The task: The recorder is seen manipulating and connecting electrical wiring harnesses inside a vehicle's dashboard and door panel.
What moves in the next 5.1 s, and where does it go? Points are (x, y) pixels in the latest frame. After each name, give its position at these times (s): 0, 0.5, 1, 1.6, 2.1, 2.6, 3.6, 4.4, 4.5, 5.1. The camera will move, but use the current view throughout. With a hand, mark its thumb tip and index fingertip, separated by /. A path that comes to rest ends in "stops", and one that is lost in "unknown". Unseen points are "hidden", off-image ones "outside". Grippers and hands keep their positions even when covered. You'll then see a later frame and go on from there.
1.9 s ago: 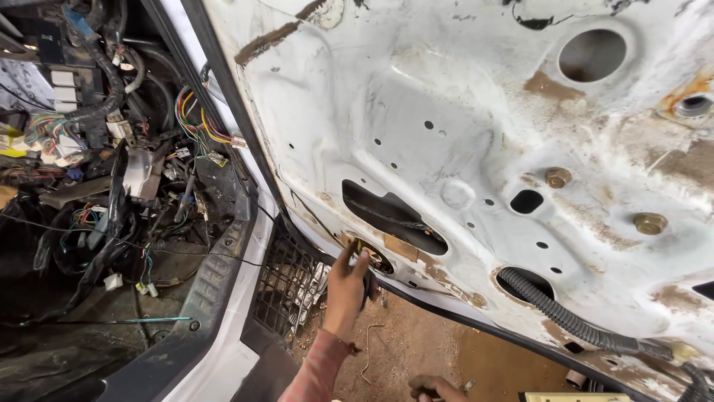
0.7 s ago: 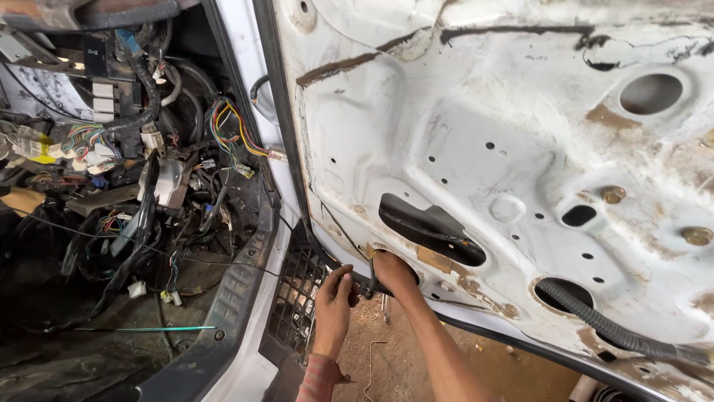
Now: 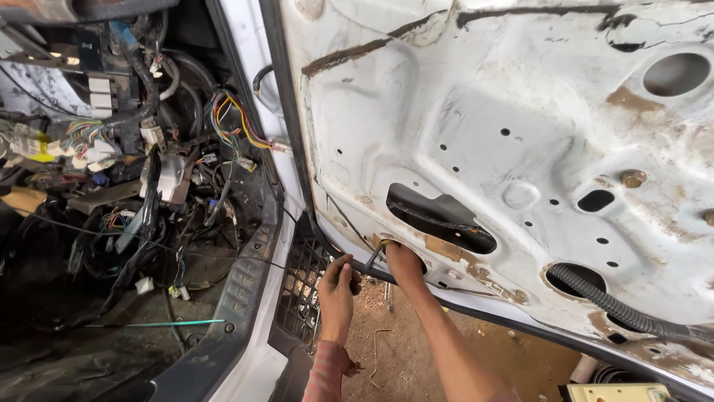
black-sleeved wiring harness with green and yellow wires: (377, 252) (424, 280) (420, 284) (420, 286) (405, 286) (405, 284) (419, 276) (410, 299) (415, 296) (425, 293)
left hand: (346, 268)/(352, 262) (358, 270)/(364, 264) (386, 270)/(393, 254) (389, 270)/(402, 257) (389, 283)/(404, 270) (388, 266)/(394, 247) (401, 300)/(407, 282) (375, 299)/(376, 281) (386, 305)/(389, 282) (404, 294)/(412, 276)
right hand: (388, 242)/(390, 247) (404, 268)/(391, 269) (403, 280)/(400, 270) (382, 283)/(378, 266) (388, 266)/(381, 260) (379, 260)/(373, 248) (390, 269)/(392, 253) (406, 302)/(419, 280) (411, 303)/(423, 282) (423, 303)/(431, 286)

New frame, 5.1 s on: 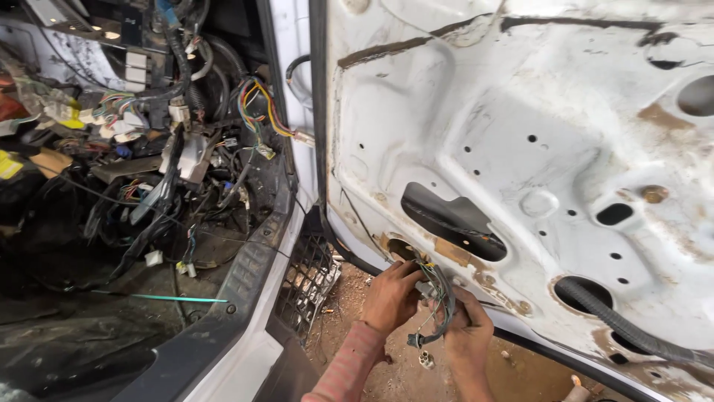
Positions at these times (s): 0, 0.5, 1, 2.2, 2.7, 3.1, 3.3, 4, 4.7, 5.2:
black-sleeved wiring harness with green and yellow wires: (436, 294) (414, 278) (418, 284) (431, 343) (429, 322) (428, 315) (429, 314) (428, 314) (420, 302) (412, 304)
left hand: (414, 292)/(423, 275) (411, 256)/(410, 245) (391, 285)/(392, 275) (433, 353)/(440, 356) (427, 347)/(429, 347) (420, 346)/(424, 341) (420, 344)/(423, 338) (418, 339)/(424, 346) (406, 329)/(404, 338) (393, 327)/(388, 344)
right hand: (433, 303)/(443, 287) (445, 310)/(444, 295) (440, 348)/(437, 334) (431, 397)/(430, 383) (434, 353)/(426, 348) (427, 334)/(423, 329) (432, 332)/(427, 330) (438, 332)/(428, 333) (432, 333)/(431, 298) (427, 297)/(420, 291)

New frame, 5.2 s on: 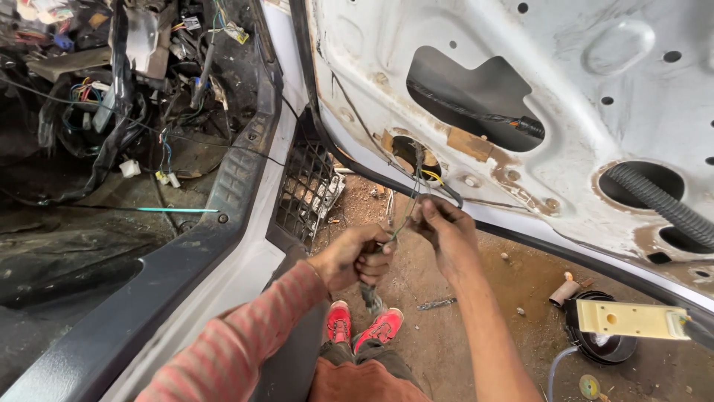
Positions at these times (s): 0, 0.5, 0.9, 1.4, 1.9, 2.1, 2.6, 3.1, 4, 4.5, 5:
black-sleeved wiring harness with green and yellow wires: (408, 212) (405, 207) (407, 211) (408, 216) (400, 217) (405, 208) (404, 192) (373, 181) hidden hidden hidden
yellow and red wire bundle with large white plug: (240, 2) (240, 2) (240, 2) (240, 2) (240, 2) (240, 2) (240, 2) (240, 2) outside (189, 13) outside
left hand: (387, 234)/(380, 250) (374, 234)/(365, 247) (393, 241)/(385, 255) (395, 242)/(386, 258) (393, 239)/(402, 253) (381, 237)/(392, 240) (281, 127)/(286, 117) (196, 48)/(191, 33) outside outside outside
right hand: (425, 206)/(418, 201) (429, 226)/(423, 220) (411, 226)/(412, 207) (409, 233)/(404, 219) (404, 230)/(405, 223) (397, 226)/(397, 217) (402, 202)/(402, 193) (372, 202)/(364, 193) (219, 29)/(233, 14) (185, 57)/(216, 4) outside

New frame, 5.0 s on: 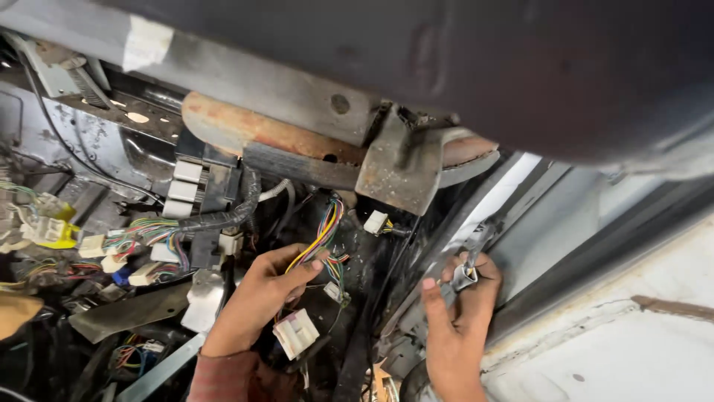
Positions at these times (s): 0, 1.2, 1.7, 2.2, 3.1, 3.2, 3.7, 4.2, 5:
yellow and red wire bundle with large white plug: (296, 274) (415, 333) stops
small white connector on black cable: (377, 222) (377, 222) (377, 222) (377, 222) (363, 242) stops
right hand: (425, 284)/(463, 257) (421, 294)/(456, 265) (420, 297)/(457, 268) (421, 296)/(457, 265) (423, 301)/(463, 264) (422, 301)/(464, 265) (363, 371)/(413, 316) (338, 323)/(380, 255) (344, 333)/(370, 258)

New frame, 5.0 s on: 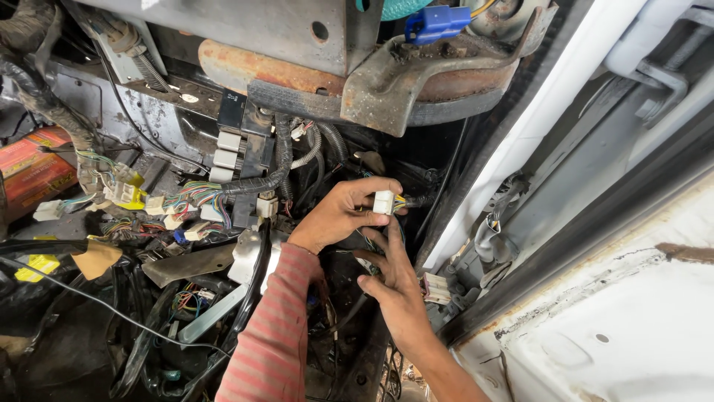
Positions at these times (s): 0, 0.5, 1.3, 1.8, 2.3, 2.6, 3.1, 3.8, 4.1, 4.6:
left hand: (388, 223)/(400, 190) (391, 221)/(405, 187) (388, 206)/(402, 185) (390, 207)/(403, 186) (385, 207)/(405, 185) (387, 208)/(405, 186) (391, 206)/(409, 185) (391, 189)/(406, 181) stops
right hand: (365, 282)/(392, 216) (374, 269)/(405, 208) (385, 264)/(397, 213) (396, 246)/(391, 218) (394, 247)/(396, 209) (398, 245)/(398, 211) (405, 248)/(405, 234) (409, 205)/(401, 213) stops

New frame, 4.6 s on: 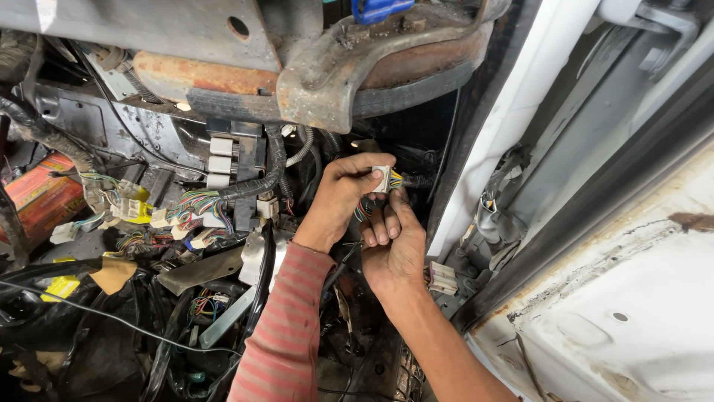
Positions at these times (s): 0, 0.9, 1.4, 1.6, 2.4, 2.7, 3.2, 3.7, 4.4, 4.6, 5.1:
small white connector on black cable: (382, 179) (386, 180) (388, 184) (387, 181) (376, 161) (378, 161) hidden hidden hidden hidden hidden
grey connector with rubber-sleeved cable: (488, 214) (488, 214) (488, 214) (488, 214) (488, 214) (488, 214) (488, 214) (488, 214) (513, 231) (520, 236) (498, 235)
left hand: (381, 174)/(393, 161) (389, 180)/(401, 165) (391, 188)/(401, 168) (389, 186)/(401, 166) (383, 167)/(387, 149) (386, 167)/(391, 148) (420, 197)/(419, 177) (423, 202)/(431, 180) (437, 187)/(435, 171) (436, 186)/(436, 169) (435, 191)/(436, 178)
right hand: (399, 192)/(392, 199) (402, 190)/(397, 200) (403, 188)/(399, 202) (403, 190)/(398, 202) (414, 164)/(400, 166) (408, 168)/(390, 157) (411, 275)/(411, 240) (431, 252)/(523, 188) (547, 230)/(505, 260) (554, 248)/(506, 267) (521, 207)/(487, 200)

